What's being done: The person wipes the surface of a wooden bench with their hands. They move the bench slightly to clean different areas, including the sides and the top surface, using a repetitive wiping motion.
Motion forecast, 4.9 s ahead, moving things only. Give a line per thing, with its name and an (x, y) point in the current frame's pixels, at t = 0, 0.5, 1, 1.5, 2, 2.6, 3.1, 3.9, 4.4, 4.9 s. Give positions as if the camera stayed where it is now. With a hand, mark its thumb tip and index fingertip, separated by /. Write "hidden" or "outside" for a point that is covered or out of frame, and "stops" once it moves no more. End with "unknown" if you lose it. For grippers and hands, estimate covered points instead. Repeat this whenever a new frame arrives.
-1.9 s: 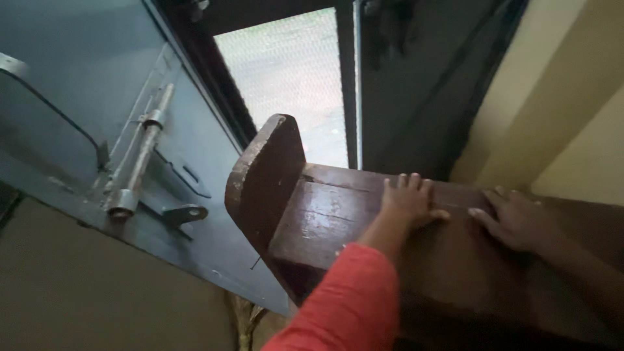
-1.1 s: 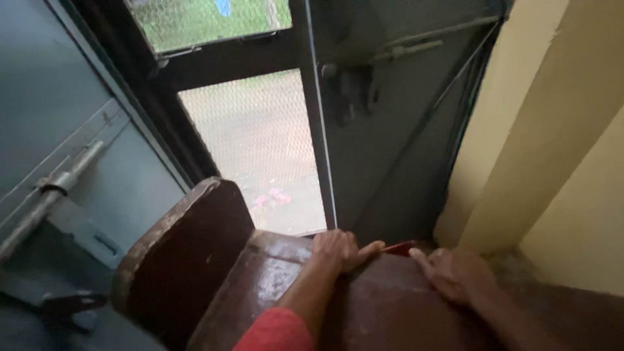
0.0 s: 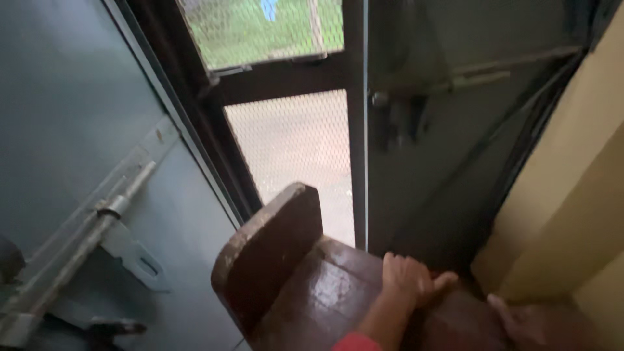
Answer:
dark brown wooden shelf bench: (419, 331) (314, 247) (394, 295) (407, 339) (450, 342) (501, 339) (514, 328) outside outside outside
left hand: (459, 278)/(421, 280) (397, 266)/(381, 256) (421, 263)/(389, 261) (433, 285)/(406, 286) (470, 268)/(444, 275) (517, 266)/(493, 270) (549, 283)/(532, 264) (540, 290)/(516, 227) (578, 317)/(550, 254) outside
right hand: (499, 318)/(490, 294) (461, 248)/(468, 246) (440, 279)/(451, 292) (457, 309)/(468, 302) (510, 315)/(510, 297) (555, 324)/(538, 295) (589, 324)/(569, 289) (605, 294)/outside (609, 344)/outside outside

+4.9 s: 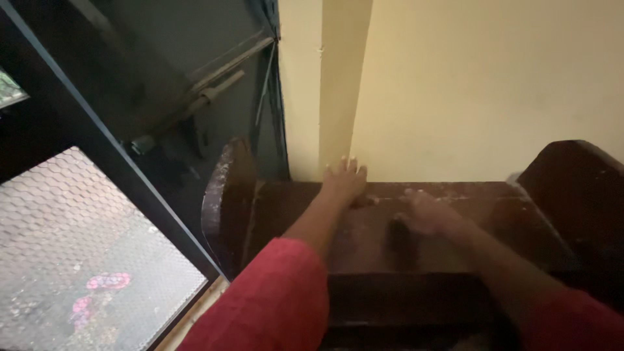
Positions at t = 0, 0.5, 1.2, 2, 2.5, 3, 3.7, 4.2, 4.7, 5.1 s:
dark brown wooden shelf bench: (400, 244) (413, 257) (384, 251) (382, 236) (393, 215) (384, 202) (424, 177) (504, 180) stops
left hand: (376, 206)/(361, 166) (398, 189)/(384, 175) (351, 187)/(343, 173) (360, 186)/(344, 170) (393, 175)/(367, 177) (394, 182)/(383, 154) (396, 171)/(395, 145) (439, 143)/(443, 114) (483, 113)/(479, 85) (513, 119)/(498, 92)
right hand: (400, 218)/(406, 197) (418, 194)/(422, 186) (371, 195)/(376, 197) (389, 202)/(379, 194) (422, 197)/(413, 187) (423, 188)/(426, 189) (424, 169)/(435, 149) (481, 168)/(489, 158) (546, 155)/(549, 152) (619, 146)/outside

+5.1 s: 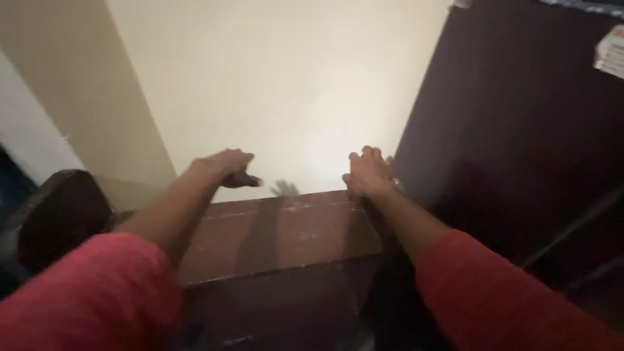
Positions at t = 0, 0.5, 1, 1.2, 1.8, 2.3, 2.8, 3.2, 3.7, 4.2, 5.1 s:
dark brown wooden shelf bench: (258, 249) (277, 242) (264, 257) (257, 260) (274, 237) (256, 269) (281, 247) (240, 257) (263, 255) (262, 247) (273, 244)
left hand: (263, 184)/(249, 161) (379, 181)/(384, 142) (412, 176)/(414, 164) (412, 174)/(410, 172) (391, 154)/(390, 156) (322, 170)/(339, 152) (258, 200)/(268, 187) (226, 211)/(235, 202) (205, 227)/(209, 220) (219, 223)/(204, 210) (213, 203)/(193, 226)
right hand: (348, 179)/(357, 164) (415, 187)/(428, 171) (407, 202)/(410, 176) (410, 211)/(422, 192) (392, 191)/(396, 176) (389, 186)/(394, 168) (398, 182)/(408, 157) (320, 192)/(326, 159) (271, 231)/(275, 214) (265, 203)/(277, 197) (269, 191)/(282, 194)

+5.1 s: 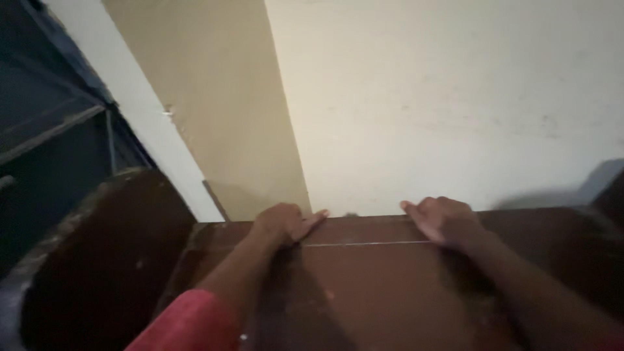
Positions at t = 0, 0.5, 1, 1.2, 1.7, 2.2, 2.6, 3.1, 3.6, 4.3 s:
dark brown wooden shelf bench: (400, 297) (420, 303) (420, 292) (423, 294) (376, 304) (328, 324) (302, 301) (308, 314) (286, 277) (326, 230)
left hand: (326, 211)/(294, 230) (363, 202)/(329, 213) (359, 188)/(333, 206) (356, 191)/(336, 206) (347, 246)/(332, 197) (247, 214)/(253, 186) (227, 193)/(218, 161) (229, 213)/(208, 178) (232, 206)/(221, 185) (277, 162)/(266, 155)
right hand: (406, 210)/(419, 217) (448, 212)/(463, 224) (449, 213)/(461, 209) (419, 221)/(432, 213) (416, 236)/(428, 216) (284, 214)/(298, 195) (227, 190)/(234, 172) (223, 194)/(207, 168) (192, 173)/(191, 177) (261, 135)/(252, 132)

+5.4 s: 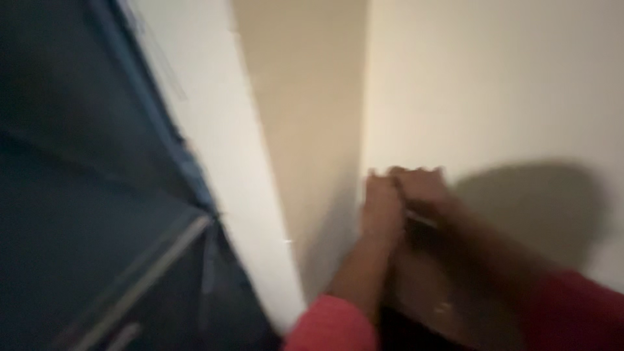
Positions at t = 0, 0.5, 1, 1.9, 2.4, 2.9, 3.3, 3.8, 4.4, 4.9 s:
dark brown wooden shelf bench: (487, 302) (575, 339) (555, 332) (565, 344) (586, 350) (591, 340) (587, 341) (553, 334) (577, 331) outside
left hand: (410, 200)/(400, 172) (433, 209)/(429, 176) (566, 275)/(543, 239) outside/(592, 278) outside/(612, 284) outside/(604, 252) (511, 344)/(505, 265) (455, 319)/(489, 279) (472, 340)/(493, 273) (547, 320)/(520, 259)
right hand: (397, 190)/(396, 173) (568, 278)/(564, 248) outside outside outside outside (588, 321)/(605, 293) outside/(530, 303) outside/(530, 296) (558, 308)/(576, 279)

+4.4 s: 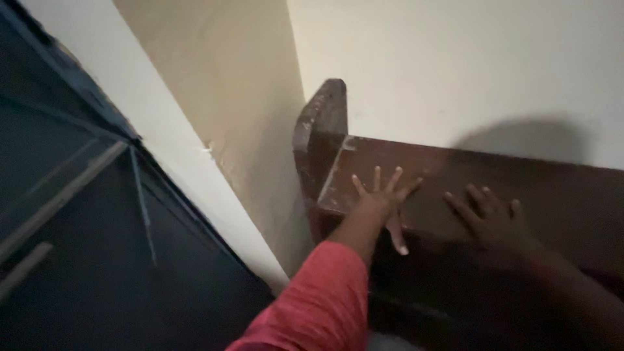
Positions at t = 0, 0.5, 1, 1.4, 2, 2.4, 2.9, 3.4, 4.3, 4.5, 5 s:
dark brown wooden shelf bench: (487, 219) (543, 216) (493, 195) (478, 208) (488, 206) (509, 203) (496, 201) (497, 195) (505, 191) (513, 189) (471, 189)
left hand: (399, 244)/(418, 183) (455, 210)/(439, 164) (421, 199)/(404, 149) (372, 174)/(356, 161) (391, 185)/(365, 149) (410, 179)/(377, 140) (398, 181)/(365, 144) (473, 178)/(429, 137) (477, 179)/(434, 134) (487, 200)/(455, 145) (479, 217)/(461, 156)
right hand: (455, 251)/(451, 197) (469, 200)/(489, 174) (539, 171)/(575, 157) (531, 193)/(565, 184) (529, 195)/(562, 184) (550, 187)/(577, 179) (533, 183)/(556, 178) (548, 191)/(557, 187) (552, 174)/(573, 169) (556, 171)/(577, 169) (585, 183)/outside

